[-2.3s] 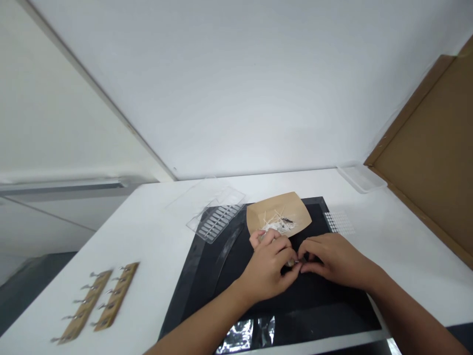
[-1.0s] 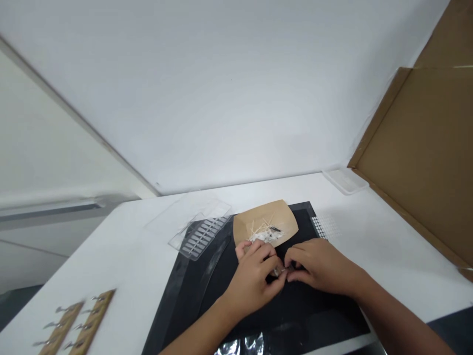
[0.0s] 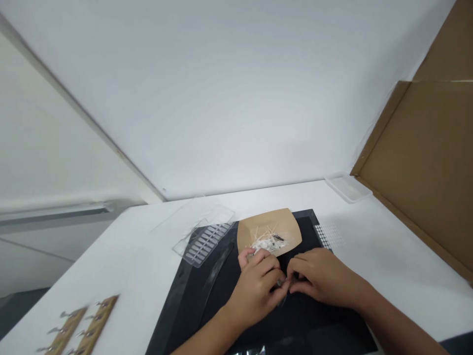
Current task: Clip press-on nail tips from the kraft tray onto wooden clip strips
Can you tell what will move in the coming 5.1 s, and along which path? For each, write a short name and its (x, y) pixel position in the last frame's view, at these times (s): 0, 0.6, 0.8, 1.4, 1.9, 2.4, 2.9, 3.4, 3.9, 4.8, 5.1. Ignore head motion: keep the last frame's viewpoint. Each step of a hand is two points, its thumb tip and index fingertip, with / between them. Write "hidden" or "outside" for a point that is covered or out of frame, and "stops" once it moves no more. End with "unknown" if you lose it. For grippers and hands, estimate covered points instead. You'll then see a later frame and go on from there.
left hand: (287, 274)/(281, 285) (288, 277)/(283, 283) (289, 279)/(286, 282) (288, 279)/(287, 282) (287, 280)/(286, 282) stops

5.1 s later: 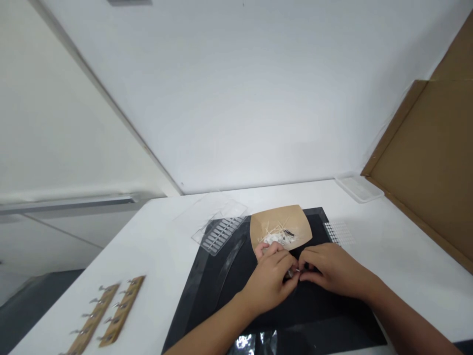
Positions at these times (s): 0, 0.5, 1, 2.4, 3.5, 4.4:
wooden clip strip with metal pegs: (290, 272) (290, 271) (292, 269) (299, 276) stops

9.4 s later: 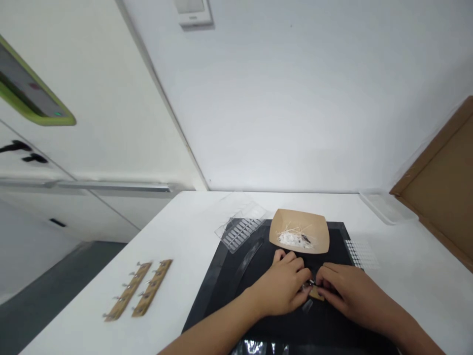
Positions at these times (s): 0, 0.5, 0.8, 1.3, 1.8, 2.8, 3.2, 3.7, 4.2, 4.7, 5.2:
right hand: (321, 290)/(324, 292) (323, 290)/(324, 292) (326, 290)/(324, 289) (325, 290)/(324, 289) (325, 290)/(324, 290) (326, 289)/(323, 287) (327, 292)/(326, 291) (334, 289)/(327, 290) stops

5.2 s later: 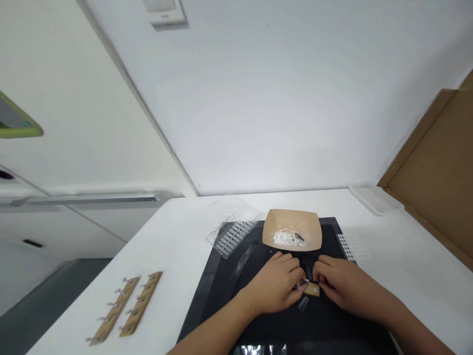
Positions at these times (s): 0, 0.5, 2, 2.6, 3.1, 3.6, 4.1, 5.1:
right hand: (327, 282)/(320, 284) (330, 285)/(323, 286) (328, 294)/(321, 285) (328, 293)/(322, 285) (330, 296)/(322, 286) stops

